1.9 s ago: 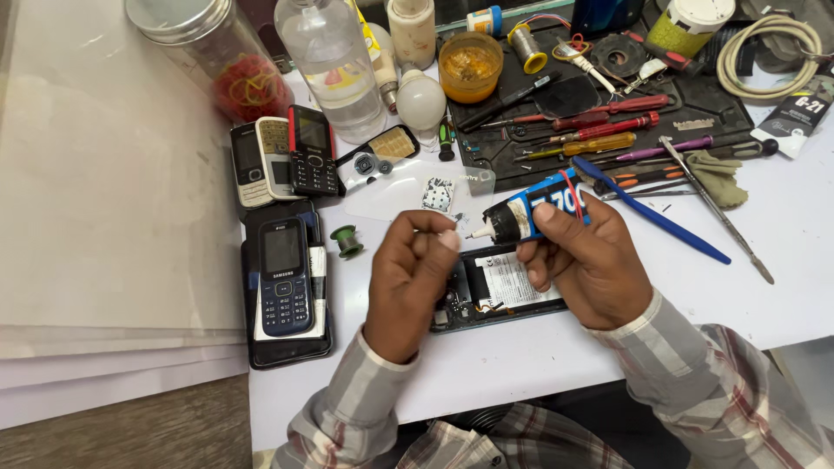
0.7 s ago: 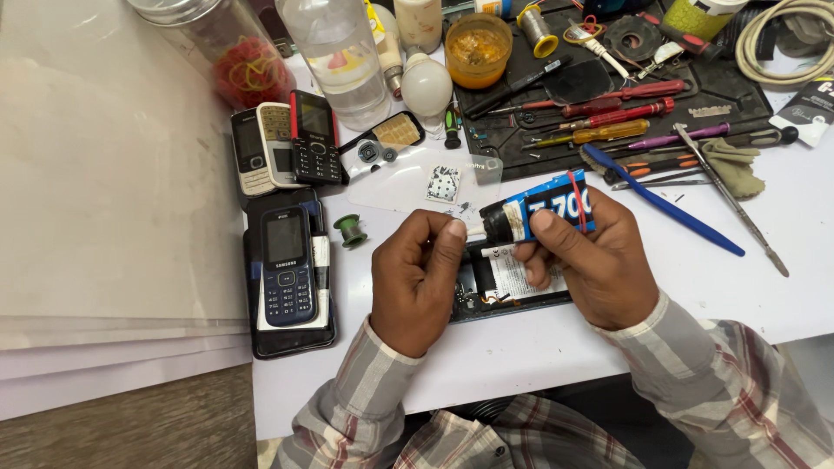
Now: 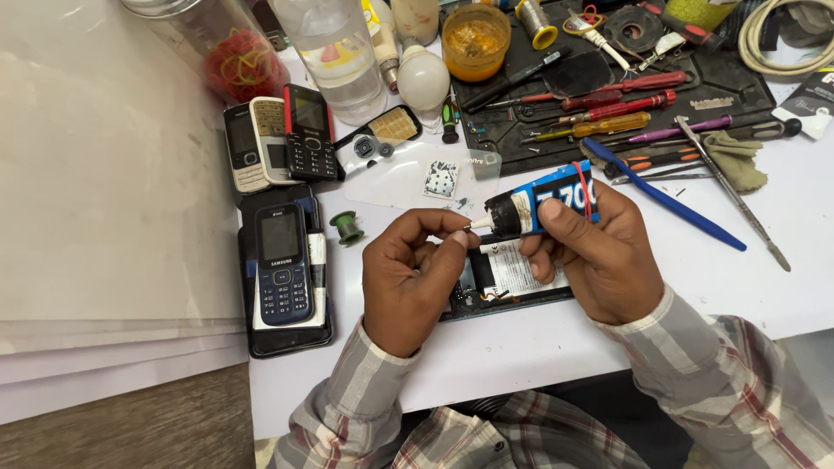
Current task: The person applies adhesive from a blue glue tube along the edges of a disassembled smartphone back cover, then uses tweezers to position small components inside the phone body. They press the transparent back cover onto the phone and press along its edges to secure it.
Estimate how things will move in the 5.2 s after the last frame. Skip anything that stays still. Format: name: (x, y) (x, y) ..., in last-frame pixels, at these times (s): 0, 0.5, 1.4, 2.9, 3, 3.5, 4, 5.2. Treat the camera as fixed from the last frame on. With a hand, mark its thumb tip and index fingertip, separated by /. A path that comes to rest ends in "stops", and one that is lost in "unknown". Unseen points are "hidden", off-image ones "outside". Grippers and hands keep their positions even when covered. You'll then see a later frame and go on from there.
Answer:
blue glue tube with red rubber band: (542, 205) (544, 205) (559, 222) (563, 209) (560, 209) (568, 196) (647, 200) (551, 260)
left hand: (460, 240)/(465, 227) (460, 241)/(467, 231) (452, 231)/(466, 229) (463, 241)/(465, 241) (463, 243)/(463, 244) (441, 219)/(430, 248) (494, 269)/(466, 217) (467, 313)/(438, 208)
right hand: (555, 205)/(539, 209) (556, 205)/(541, 209) (544, 235)/(548, 205) (554, 235)/(550, 215) (554, 236)/(548, 217) (575, 216)/(560, 212) (657, 205)/(637, 210) (536, 283)/(544, 254)

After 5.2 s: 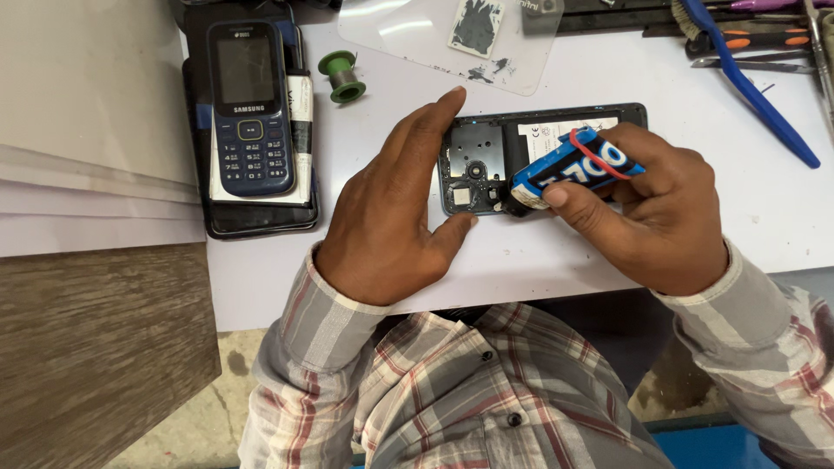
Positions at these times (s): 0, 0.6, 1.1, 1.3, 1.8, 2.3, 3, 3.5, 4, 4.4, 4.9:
blue glue tube with red rubber band: (573, 169) (577, 167) (585, 166) (591, 167) (599, 165) (610, 168) (610, 169) (632, 169) (628, 171) (599, 173) (639, 170)
left hand: (465, 221)/(457, 83) (465, 216)/(455, 83) (465, 220)/(454, 93) (463, 219)/(453, 92) (462, 222)/(449, 96) (458, 222)/(445, 97) (457, 221)/(444, 98) (456, 219)/(442, 100) (453, 221)/(439, 102) (452, 221)/(437, 102) (452, 219)/(433, 100)
right hand: (552, 193)/(564, 162) (559, 188)/(573, 164) (562, 189)/(584, 165) (569, 188)/(586, 161) (576, 186)/(600, 164) (593, 192)/(613, 169) (590, 188)/(609, 170) (609, 186)/(631, 168) (606, 185)/(641, 161) (576, 189)/(605, 167) (615, 189)/(649, 164)

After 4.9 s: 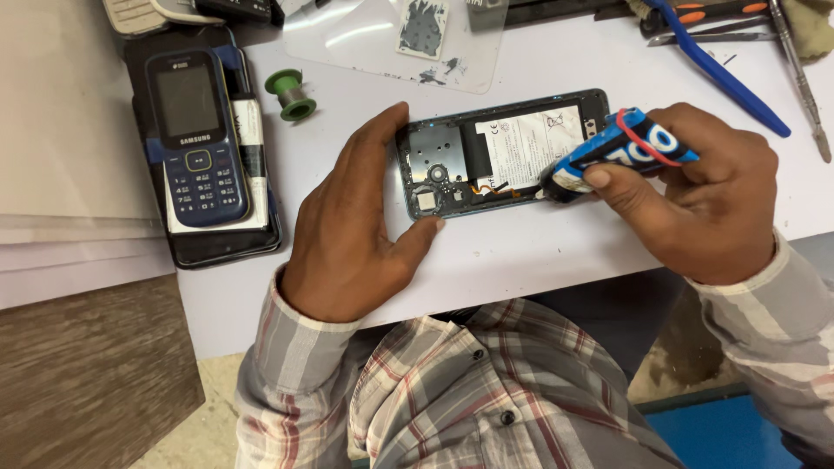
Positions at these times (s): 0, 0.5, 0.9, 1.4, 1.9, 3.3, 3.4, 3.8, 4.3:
blue glue tube with red rubber band: (616, 152) (588, 164) (651, 154) (650, 156) (663, 155) (655, 158) (633, 161) (686, 154) (728, 120)
opened smartphone with exposed battery: (506, 154) (504, 155) (503, 155) (502, 156) (500, 156) (496, 156) (496, 157) (494, 156) (488, 145)
left hand: (432, 222)/(397, 105) (428, 222)/(394, 107) (429, 225)/(393, 102) (432, 222)/(393, 99) (427, 223)/(390, 101) (420, 226)/(379, 109) (423, 223)/(384, 102) (412, 224)/(376, 103) (492, 216)/(494, 102)
right hand: (594, 174)/(627, 146) (568, 181)/(603, 152) (619, 169)/(660, 140) (619, 168)/(657, 149) (634, 168)/(673, 149) (627, 171)/(674, 143) (607, 177)/(649, 153) (657, 166)/(687, 146) (736, 118)/(701, 106)

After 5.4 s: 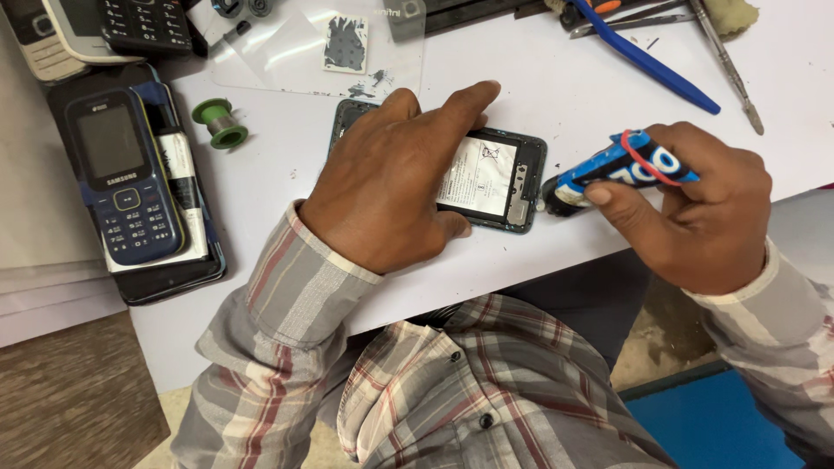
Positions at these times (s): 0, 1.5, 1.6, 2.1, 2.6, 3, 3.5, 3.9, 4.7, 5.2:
blue glue tube with red rubber band: (618, 171) (619, 158) (616, 152) (627, 106) (657, 102) (581, 139) (555, 183) (548, 219) (545, 223) (554, 202)
opened smartphone with exposed battery: (437, 167) (438, 166) (438, 166) (437, 167) (444, 187) (445, 187) (452, 167) (462, 162) stops
left hand: (461, 230)/(491, 80) (464, 233)/(491, 85) (463, 231)/(492, 86) (462, 231)/(499, 90) (424, 228)/(509, 101) (371, 264)/(351, 244) (368, 169)/(344, 121) (444, 290)/(343, 191) (451, 277)/(355, 190) (453, 272)/(355, 190)
right hand: (592, 187)/(634, 157) (593, 177)/(628, 146) (593, 172)/(623, 142) (600, 124)/(635, 97) (671, 98)/(628, 111) (596, 139)/(554, 144) (558, 186)/(540, 169) (532, 234)/(562, 195) (525, 233)/(555, 195) (532, 213)/(567, 190)

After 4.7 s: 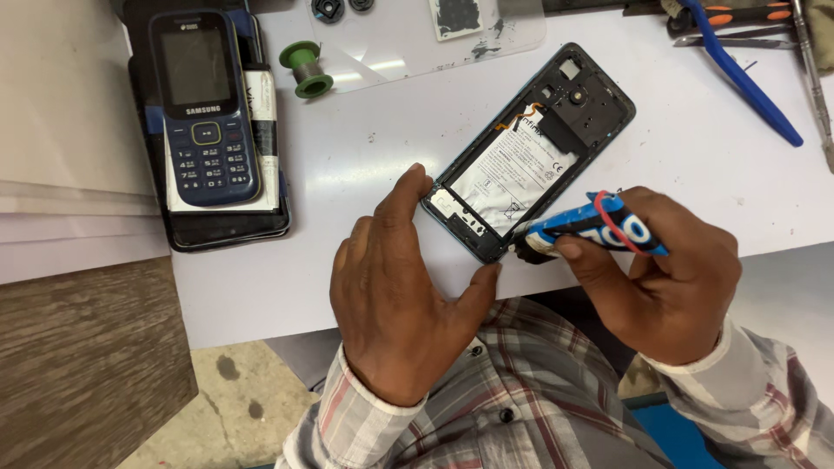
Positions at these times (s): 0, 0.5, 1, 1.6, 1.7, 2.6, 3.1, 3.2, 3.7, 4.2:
blue glue tube with red rubber band: (588, 231) (599, 212) (613, 197) (627, 182) (623, 189) (659, 152) (683, 120) (700, 110) (697, 101) (713, 85)
left hand: (484, 271)/(410, 168) (487, 266)/(410, 168) (501, 260)/(418, 168) stops
right hand: (565, 238)/(604, 204) (576, 219)/(614, 202) (590, 202)/(630, 181) (610, 191)/(646, 172) (601, 182)/(644, 170) (635, 148)/(671, 143) (658, 123)/(686, 126) (672, 111)/(691, 117) (674, 101)/(698, 107) (683, 91)/(707, 99)

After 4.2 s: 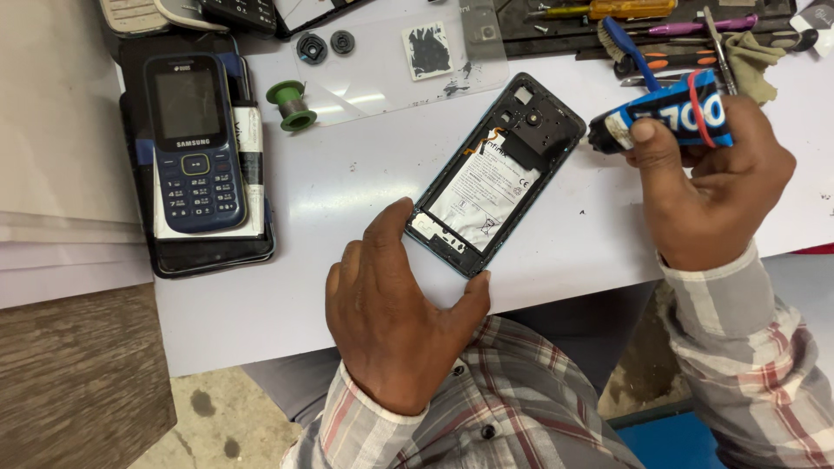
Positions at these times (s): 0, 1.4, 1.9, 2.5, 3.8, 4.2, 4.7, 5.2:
blue glue tube with red rubber band: (662, 116) (645, 107) (633, 97) (630, 84) (671, 58) (603, 146) (514, 186) (501, 169)
opened smartphone with exposed battery: (495, 176) (478, 195) (480, 196) (481, 196) (487, 189) (521, 171) (526, 169) (528, 167)
left hand: (476, 281)/(401, 203) (427, 290)/(374, 194) (427, 285)/(372, 195) (428, 286)/(375, 198) (445, 288)/(386, 194) (493, 282)/(416, 172) (494, 277)/(417, 164) (494, 272)/(417, 164)
right hand: (636, 122)/(658, 128) (620, 113)/(639, 105) (609, 103)/(635, 104) (606, 95)/(626, 82) (674, 55)/(654, 61) (594, 164)/(595, 146) (497, 201)/(515, 181) (489, 189)/(502, 170)

